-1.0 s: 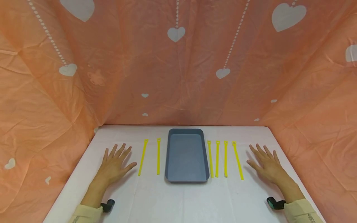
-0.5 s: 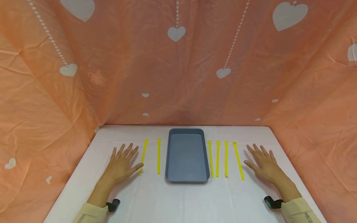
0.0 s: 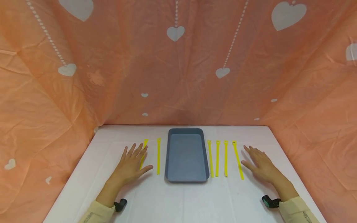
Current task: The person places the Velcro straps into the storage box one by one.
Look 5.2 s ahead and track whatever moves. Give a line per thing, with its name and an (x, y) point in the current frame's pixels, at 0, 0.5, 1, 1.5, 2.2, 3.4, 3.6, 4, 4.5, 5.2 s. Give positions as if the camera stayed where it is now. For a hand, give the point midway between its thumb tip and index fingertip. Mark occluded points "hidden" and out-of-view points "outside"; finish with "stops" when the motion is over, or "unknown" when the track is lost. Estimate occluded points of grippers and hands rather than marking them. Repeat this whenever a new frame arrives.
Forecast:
yellow Velcro strap: (238, 160) (238, 160) (238, 160) (238, 160) (238, 160) (239, 160) (239, 160) (240, 158) (233, 152) (223, 147)
left hand: (147, 157) (156, 158) (164, 160) (170, 163) (173, 165) unknown
right hand: (241, 155) (237, 157) (236, 161) (238, 162) (238, 163) (238, 164) (239, 163) (239, 160) (231, 155) (221, 150)

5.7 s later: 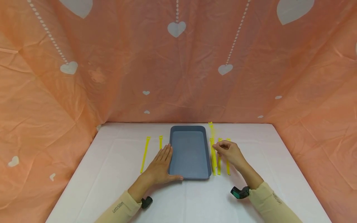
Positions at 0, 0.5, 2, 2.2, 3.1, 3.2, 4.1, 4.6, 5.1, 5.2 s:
yellow Velcro strap: (213, 145) (203, 145) (180, 150) (179, 151) (176, 151) stops
right hand: (212, 148) (201, 147) (178, 152) (177, 153) stops

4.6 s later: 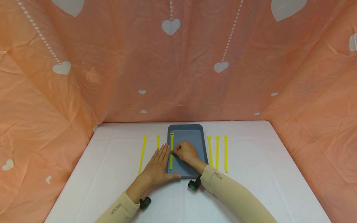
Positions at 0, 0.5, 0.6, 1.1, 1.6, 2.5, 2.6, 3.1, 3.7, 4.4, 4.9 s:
right hand: (171, 153) (171, 152) (172, 152) (175, 149) (187, 144) (217, 144) (219, 145) (226, 150) (226, 153) stops

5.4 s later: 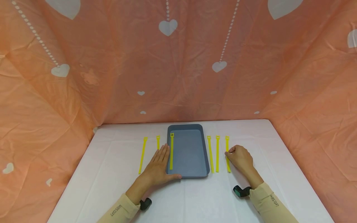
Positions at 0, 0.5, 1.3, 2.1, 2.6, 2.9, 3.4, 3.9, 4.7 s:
yellow Velcro strap: (227, 154) (228, 154) (228, 153) (229, 154) (229, 153) (229, 151) (226, 143) (218, 138) (203, 138)
right hand: (226, 155) (228, 154) (227, 154) (227, 154) (227, 153) (226, 150) (224, 142) (216, 138) (201, 138)

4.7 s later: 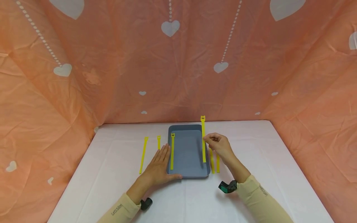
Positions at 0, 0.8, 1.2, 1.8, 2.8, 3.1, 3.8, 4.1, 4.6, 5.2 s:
yellow Velcro strap: (204, 139) (190, 144) (185, 146) (181, 149) (178, 151) stops
right hand: (202, 139) (188, 143) (183, 145) (179, 148) (176, 151) stops

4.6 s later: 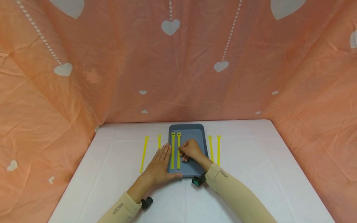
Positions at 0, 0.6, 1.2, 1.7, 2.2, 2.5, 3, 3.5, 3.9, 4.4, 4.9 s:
right hand: (177, 151) (177, 150) (181, 149) (194, 142) (209, 138) (215, 140) (219, 148) (220, 154) (219, 156) stops

